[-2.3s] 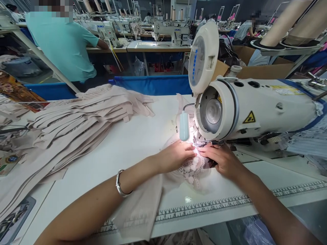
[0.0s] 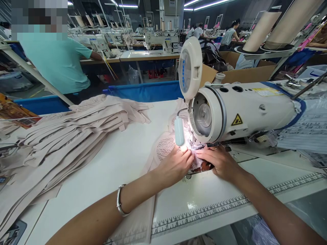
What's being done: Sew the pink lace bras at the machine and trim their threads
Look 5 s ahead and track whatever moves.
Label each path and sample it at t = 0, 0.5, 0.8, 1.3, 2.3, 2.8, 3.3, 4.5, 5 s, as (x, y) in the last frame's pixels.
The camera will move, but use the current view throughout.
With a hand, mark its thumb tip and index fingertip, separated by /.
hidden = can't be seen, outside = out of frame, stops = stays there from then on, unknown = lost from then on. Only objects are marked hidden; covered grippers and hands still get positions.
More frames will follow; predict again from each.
pink lace bra: (169, 142) (169, 141) (168, 141) (167, 135) (164, 131) stops
pink lace bra: (79, 116) (79, 116) (79, 116) (79, 116) (55, 122) (35, 121) hidden (198, 243) outside
thread snips with black blades: (211, 167) (211, 167) (212, 168) hidden hidden hidden hidden (196, 213) (193, 228)
left hand: (189, 161)/(191, 158) (189, 162)/(194, 162) (185, 159)/(195, 158) (182, 150)/(190, 153) (52, 139)/(57, 132) (35, 132)/(42, 125) (117, 192)/(121, 183) (189, 216)/(175, 236) (156, 188)/(165, 192)
right hand: (213, 157)/(197, 157) (214, 158)/(198, 158) (216, 158)/(202, 162) (217, 159)/(201, 159) (225, 186)/(209, 185) unknown

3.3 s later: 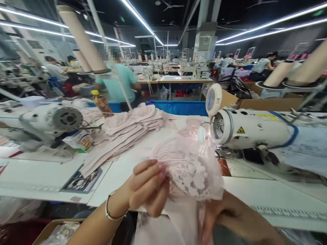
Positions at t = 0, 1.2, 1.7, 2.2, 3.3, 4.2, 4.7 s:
pink lace bra: (186, 176) (205, 197) (198, 202) (193, 193) (228, 191) (220, 191) (222, 190)
thread snips with black blades: hidden (206, 197) (203, 204) (186, 206) (241, 177) (216, 168) (214, 170)
left hand: (159, 161)/(161, 157) (201, 197)/(187, 211) (178, 172)/(182, 182) unknown
right hand: (202, 214)/(201, 244) (193, 194)/(206, 208) (195, 201)/(205, 213) (180, 206)/(192, 215) (237, 180)/(245, 188) (218, 166)/(216, 167) (217, 167)/(210, 162)

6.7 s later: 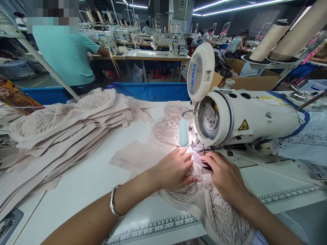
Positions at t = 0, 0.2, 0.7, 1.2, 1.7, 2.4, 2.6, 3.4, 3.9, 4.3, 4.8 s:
pink lace bra: (167, 129) (167, 129) (167, 129) (167, 129) (167, 129) (167, 129) (167, 129) (167, 129) (167, 129) (167, 129) (150, 124)
pink lace bra: (205, 192) (204, 192) (206, 184) (205, 182) (204, 178) (203, 174) (205, 175) (204, 173) (204, 171) (201, 167) (199, 163)
thread snips with black blades: (207, 167) (214, 189) (212, 172) (207, 169) (207, 166) (209, 164) (216, 166) (209, 164) (212, 167) (212, 163) (211, 206)
left hand: (198, 181)/(188, 170) (196, 180)/(195, 171) (201, 181)/(195, 176) (202, 183)/(194, 173) (201, 183)/(194, 166) (200, 180)/(192, 164) (200, 179)/(193, 165) (200, 178)/(193, 163) (199, 175)/(194, 159) (192, 158)/(188, 154) (141, 104)/(148, 112)
right hand: (215, 169)/(202, 162) (221, 186)/(214, 187) (215, 169)/(202, 158) (210, 167)/(196, 155) (209, 164)/(196, 156) (211, 161)/(196, 155) (215, 166)/(208, 160) (216, 163)/(200, 155) (219, 164)/(198, 158) (214, 158)/(203, 152) (197, 199)/(189, 200)

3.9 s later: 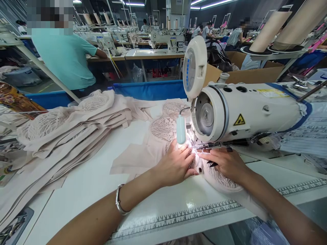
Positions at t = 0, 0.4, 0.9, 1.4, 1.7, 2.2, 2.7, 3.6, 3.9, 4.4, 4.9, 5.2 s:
pink lace bra: (165, 126) (165, 126) (147, 123) (116, 115) (114, 116) (131, 166) outside hidden hidden hidden hidden outside
pink lace bra: (203, 168) (201, 164) (199, 160) stops
thread snips with black blades: (213, 164) (213, 159) (211, 202) (155, 141) (158, 134) (191, 169) outside outside outside outside outside outside
left hand: (199, 171)/(194, 156) (192, 155)/(188, 152) (139, 104)/(146, 111) (81, 96)/(107, 91) (80, 96)/(107, 93) unknown
right hand: (220, 160)/(199, 155) (215, 154)/(204, 149) (196, 195)/(189, 197) (155, 131)/(154, 140) (158, 123)/(158, 133) (177, 165)/(165, 175) outside outside outside outside outside outside

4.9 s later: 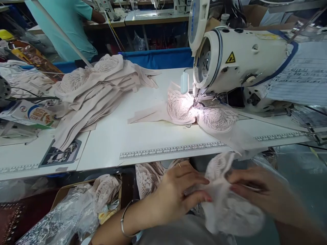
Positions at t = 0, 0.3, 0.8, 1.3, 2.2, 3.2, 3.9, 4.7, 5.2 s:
pink lace bra: (222, 196) (206, 184) (198, 186) (198, 180) (209, 186) (215, 181) (208, 174) (201, 173) (217, 178)
thread snips with black blades: (250, 187) (222, 189) (227, 186) (247, 176) (269, 178) (256, 166) (286, 173) (262, 161) (308, 162)
left hand: (212, 197)/(213, 187) (205, 181)/(205, 176) (194, 173)/(189, 173) (182, 165)/(180, 165) (204, 194)/(202, 169) (210, 164)/(210, 169) (189, 163)/(186, 163) (184, 158)/(183, 158) (193, 167)/(190, 165)
right hand: (231, 186)/(236, 198) (205, 181)/(204, 189) (220, 176)/(216, 185) (231, 170)/(235, 177) (249, 181)/(255, 186) (235, 162)/(233, 168) (256, 162)/(254, 162) (244, 154)/(243, 158) (278, 163)/(276, 167)

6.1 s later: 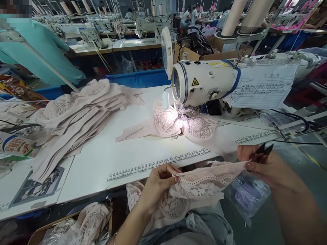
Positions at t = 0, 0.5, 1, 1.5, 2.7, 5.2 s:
pink lace bra: (199, 187) (210, 190) (204, 186) (204, 187) (205, 189) (171, 202)
thread snips with black blades: (262, 153) (233, 171) (240, 168) (225, 169) (218, 169) (204, 180)
left hand: (181, 176)/(178, 177) (211, 172)/(208, 181) (211, 167)/(206, 175) (210, 167)/(210, 175) (211, 168)/(212, 175) (167, 173)/(172, 168)
right hand: (242, 159)/(246, 167) (211, 171)/(214, 178) (223, 160)/(218, 170) (209, 165)/(212, 172) (207, 166)/(207, 171) (203, 176)/(205, 183)

